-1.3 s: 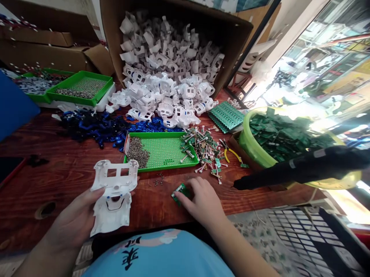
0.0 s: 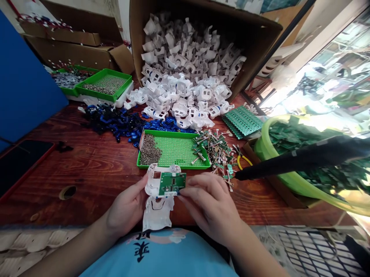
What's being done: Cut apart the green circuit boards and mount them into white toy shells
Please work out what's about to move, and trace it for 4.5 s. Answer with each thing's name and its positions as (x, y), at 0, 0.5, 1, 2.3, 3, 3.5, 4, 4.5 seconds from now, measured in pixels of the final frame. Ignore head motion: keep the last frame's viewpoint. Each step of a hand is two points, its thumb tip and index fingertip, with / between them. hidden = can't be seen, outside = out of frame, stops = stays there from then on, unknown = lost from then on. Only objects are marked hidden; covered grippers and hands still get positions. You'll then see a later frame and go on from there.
white plastic toy shell: (160, 196) (157, 193) (156, 193) (160, 198) (158, 197) (143, 187) (142, 189) (108, 193)
large green circuit board: (172, 183) (160, 179) (161, 177) (161, 188) (160, 182) (144, 169) (144, 172) (108, 178)
left hand: (151, 173)/(168, 169) (149, 173)/(163, 166) (156, 183)/(164, 170) (161, 193)/(161, 178) (163, 188)/(161, 176) (150, 176)/(150, 170) (144, 186)/(142, 168) (109, 187)/(110, 174)
right hand: (187, 196)/(183, 193) (170, 190)/(168, 187) (167, 186)/(167, 186) (168, 187)/(173, 190) (168, 185)/(168, 183) (193, 183)/(190, 180) (201, 187)/(198, 186) (140, 147)/(140, 148)

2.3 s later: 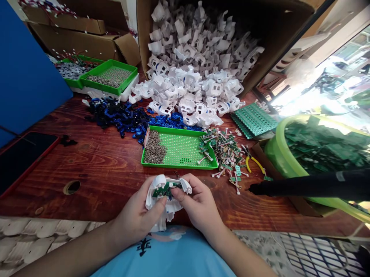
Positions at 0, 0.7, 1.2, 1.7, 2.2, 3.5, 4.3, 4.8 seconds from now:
white plastic toy shell: (165, 200) (163, 199) (147, 187) (146, 189) (111, 191) (106, 196) (155, 199) (159, 197)
large green circuit board: (166, 189) (166, 183) (149, 168) (148, 170) (112, 175) (106, 176) (157, 178) (161, 176)
small blue plastic button: hidden hidden hidden hidden hidden (117, 172) (153, 207) (157, 205)
left hand: (166, 195)/(166, 179) (169, 190)/(167, 176) (154, 176)/(155, 169) (149, 187)/(147, 166) (112, 185)/(114, 171) (99, 207)/(111, 174) (165, 218)/(158, 175) (167, 205)/(164, 175)
right hand: (174, 189)/(179, 192) (174, 187)/(174, 184) (200, 185)/(196, 181) (207, 189)/(204, 188) (145, 145)/(145, 145) (119, 177)/(112, 174) (163, 212)/(158, 208) (168, 216)/(162, 207)

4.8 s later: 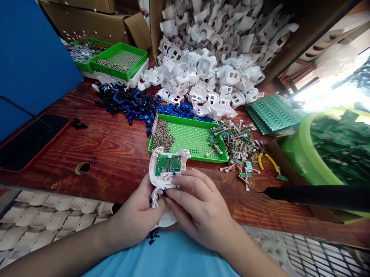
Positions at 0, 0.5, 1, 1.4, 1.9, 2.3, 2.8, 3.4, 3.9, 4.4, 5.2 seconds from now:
white plastic toy shell: (166, 185) (156, 177) (173, 184) (175, 184) (166, 165) (174, 173) (172, 173) (174, 176) (175, 178) (194, 194) (200, 186)
large green circuit board: (168, 164) (159, 159) (177, 166) (179, 167) (164, 147) (176, 157) (175, 158) (178, 159) (178, 160) (197, 177) (200, 172)
small blue plastic button: (164, 192) (156, 181) (171, 189) (173, 189) (165, 171) (171, 182) hidden hidden (172, 186) (190, 199) (201, 194)
narrow green circuit board with wire: hidden hidden hidden (226, 142) (200, 181) (185, 188) (182, 189) (184, 189) (185, 189) (257, 174) (236, 174)
left hand: (173, 192)/(171, 163) (164, 184)/(157, 162) (178, 192)/(175, 165) (179, 192)/(179, 169) (167, 174)/(152, 138) (179, 193)/(183, 180) (176, 189)/(181, 188) (180, 189)/(182, 189) (180, 193)/(181, 186) (194, 221)/(201, 185) (170, 155)/(171, 150)
right hand: (174, 203)/(168, 194) (227, 170)/(225, 167) (220, 148)/(219, 149) (229, 148)/(228, 147) (206, 187)/(202, 178) (190, 198)/(198, 178) (189, 195)/(195, 183) (197, 198)/(198, 186) (200, 198)/(195, 190) (258, 190)/(269, 182) (235, 187)/(243, 177)

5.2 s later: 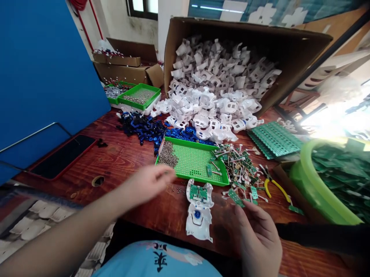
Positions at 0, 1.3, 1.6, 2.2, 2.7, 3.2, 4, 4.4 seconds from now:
narrow green circuit board with wire: (236, 198) (223, 186) (187, 203) (193, 210) (192, 208) (190, 207) (188, 209) (188, 212)
dark plastic button piece: hidden (172, 209) (182, 224) (179, 215) (185, 209) (179, 206) (178, 209) (178, 210)
left hand: (172, 173)/(174, 169) (176, 203)/(173, 197) (185, 215)/(192, 216) (180, 224)/(191, 208) (186, 213)/(195, 212) (182, 214)/(189, 205) (181, 213)/(191, 205) (179, 218)/(191, 208)
right hand: (235, 211)/(243, 202) (227, 202)/(236, 192) (198, 213)/(198, 202) (204, 222)/(206, 212) (201, 220)/(201, 208) (198, 218)/(197, 207) (195, 221)/(195, 212) (197, 224)/(196, 216)

